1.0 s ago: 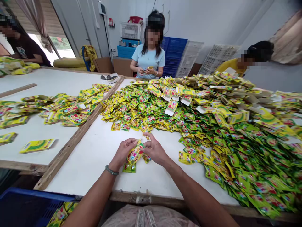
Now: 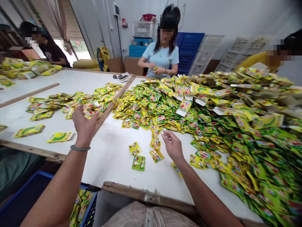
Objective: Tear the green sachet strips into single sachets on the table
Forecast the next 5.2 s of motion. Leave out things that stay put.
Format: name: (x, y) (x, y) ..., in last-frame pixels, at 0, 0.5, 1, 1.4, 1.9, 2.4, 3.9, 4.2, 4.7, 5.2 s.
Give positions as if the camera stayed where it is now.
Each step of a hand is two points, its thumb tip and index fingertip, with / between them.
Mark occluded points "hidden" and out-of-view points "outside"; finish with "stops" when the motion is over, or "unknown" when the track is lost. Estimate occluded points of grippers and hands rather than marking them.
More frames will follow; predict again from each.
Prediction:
yellow carton: (115, 137) (75, 127) stops
yellow carton: (184, 108) (184, 108) (184, 108) (184, 108) (184, 108) (188, 107) (169, 148) (167, 146) (164, 148) (123, 140)
green sachet: (139, 163) (139, 163) (152, 146) (157, 145) (183, 136) (199, 134) (181, 141) (176, 137) hidden hidden
yellow sachet: (135, 149) (137, 149) (143, 144) (153, 141) (186, 134) (201, 132) hidden hidden hidden hidden
left hand: (106, 114)/(99, 110) (136, 146)/(132, 145) (145, 143)/(140, 144) (157, 144)/(153, 141) (178, 126)/(174, 125) (187, 115)/(184, 106) (170, 146)/(168, 145) (170, 143)/(167, 140) (169, 143)/(166, 142) (120, 112)/(114, 109)
right hand: (163, 135)/(161, 132) (144, 150)/(144, 149) (151, 145)/(152, 144) (159, 141)/(159, 138) (183, 133)/(181, 133) (197, 131)/(194, 130) (177, 142)/(179, 144) (176, 139)/(174, 138) (169, 141)/(165, 145) (170, 138)/(167, 137)

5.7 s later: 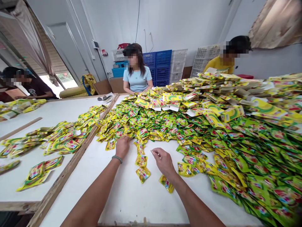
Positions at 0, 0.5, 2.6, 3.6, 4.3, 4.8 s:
yellow carton: hidden hidden (176, 123) (145, 157) (147, 161) (144, 162)
green and yellow sachet bunch: hidden (148, 156) (140, 147) (158, 146) (156, 148) (153, 152)
left hand: (130, 139)/(130, 140) (144, 154)/(144, 153) (142, 152)/(143, 152) (145, 155)/(146, 152) (148, 162)/(149, 157) (145, 158)/(147, 155)
right hand: (153, 151)/(151, 153) (149, 154)/(148, 152) (175, 130)/(178, 130) (155, 145)/(156, 144) (152, 149)/(156, 152) (154, 148)/(154, 149)

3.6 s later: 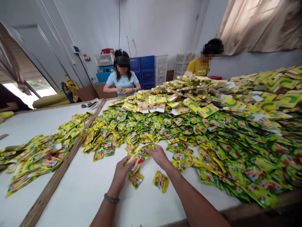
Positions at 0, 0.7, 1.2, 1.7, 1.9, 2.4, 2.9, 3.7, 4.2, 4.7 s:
yellow carton: (136, 162) (138, 166) (135, 168) (138, 168) (138, 168) (133, 169) (34, 160) hidden hidden hidden
yellow carton: hidden hidden hidden hidden hidden hidden hidden (134, 104) (128, 103) (103, 162)
green and yellow sachet bunch: (149, 149) (147, 151) (144, 155) (145, 157) (144, 155) hidden hidden hidden hidden hidden
left hand: (136, 160)/(136, 157) (139, 166)/(140, 161) (136, 163)/(138, 159) (138, 165)/(140, 161) (139, 165)/(141, 161) (138, 163)/(139, 159) (87, 132)/(70, 127) (138, 113)/(140, 113) (122, 106)/(123, 106) (100, 157)/(105, 153)
right hand: (145, 148)/(146, 147) (143, 152)/(147, 155) (144, 151)/(145, 152) (144, 155)/(144, 156) (143, 155)/(143, 152) (138, 158)/(137, 147) (145, 150)/(142, 147) (149, 147)/(145, 149) (152, 136)/(149, 134) (140, 132)/(137, 129)

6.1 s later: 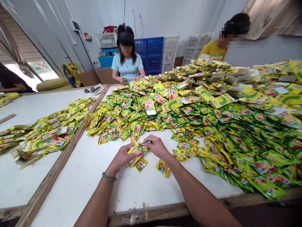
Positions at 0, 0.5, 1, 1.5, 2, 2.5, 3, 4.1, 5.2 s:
yellow carton: (134, 154) (126, 150) (128, 152) (133, 157) (131, 157) (132, 161) (135, 159) (134, 156) (64, 163)
green sachet: (144, 147) (133, 139) hidden hidden hidden hidden hidden hidden hidden
yellow sachet: hidden (138, 152) (145, 138) (143, 147) (147, 141) (145, 152) (144, 150) hidden hidden
left hand: (140, 153)/(141, 148) (131, 147)/(129, 138) (133, 150)/(130, 140) (138, 156)/(137, 144) (136, 155)/(136, 143) (137, 159)/(140, 152) (140, 157)/(140, 152) (140, 154)/(138, 152) (69, 138)/(40, 139)
right hand: (143, 143)/(142, 143) (140, 141)/(142, 141) (144, 139)/(147, 140) (141, 146)/(144, 148) (145, 141)/(145, 138) (143, 153)/(141, 152) (143, 153)/(141, 147) (140, 152)/(136, 138) (135, 133)/(135, 125)

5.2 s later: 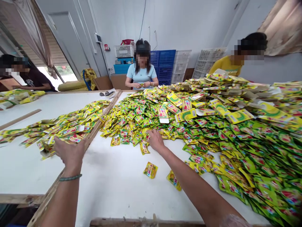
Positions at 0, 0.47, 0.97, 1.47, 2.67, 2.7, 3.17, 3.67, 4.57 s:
yellow carton: (83, 158) (51, 155) stops
yellow carton: (163, 115) (163, 115) (163, 115) (163, 115) (163, 115) (163, 115) (163, 115) (173, 103) (149, 155)
green and yellow sachet bunch: hidden (159, 155) (155, 153) (157, 153) (171, 144) (172, 143) (173, 141) (171, 142) (164, 152)
left hand: (90, 136)/(68, 133) (147, 153)/(141, 153) (157, 155)/(152, 150) (156, 150)/(153, 151) (168, 138)/(166, 133) (166, 134)/(165, 128) (165, 110)/(165, 109) (182, 107)/(176, 106) (154, 156)/(152, 155)
right hand: (148, 139)/(147, 131) (157, 153)/(158, 150) (154, 152)/(154, 152) (155, 152)/(159, 154) (170, 140)/(167, 140) (171, 140)/(168, 140) (173, 138)/(171, 137) (170, 139)/(168, 137) (161, 152)/(160, 151)

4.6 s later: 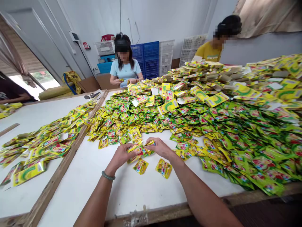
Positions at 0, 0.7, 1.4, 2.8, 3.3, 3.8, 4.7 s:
yellow carton: (136, 151) (139, 150) (137, 151) (130, 151) (115, 143) hidden hidden
green and yellow sachet bunch: (149, 146) (149, 140) hidden hidden hidden hidden hidden
left hand: (139, 152)/(138, 151) (141, 148)/(141, 146) (141, 151)/(141, 145) (133, 148)/(134, 144) (115, 140)/(115, 136) (95, 139)/(93, 139) (141, 142)/(141, 144)
right hand: (146, 146)/(146, 145) (147, 141)/(146, 136) (144, 142)/(142, 144) (138, 145)/(136, 135) (125, 134)/(124, 126) (147, 123)/(143, 116) (148, 140)/(148, 141)

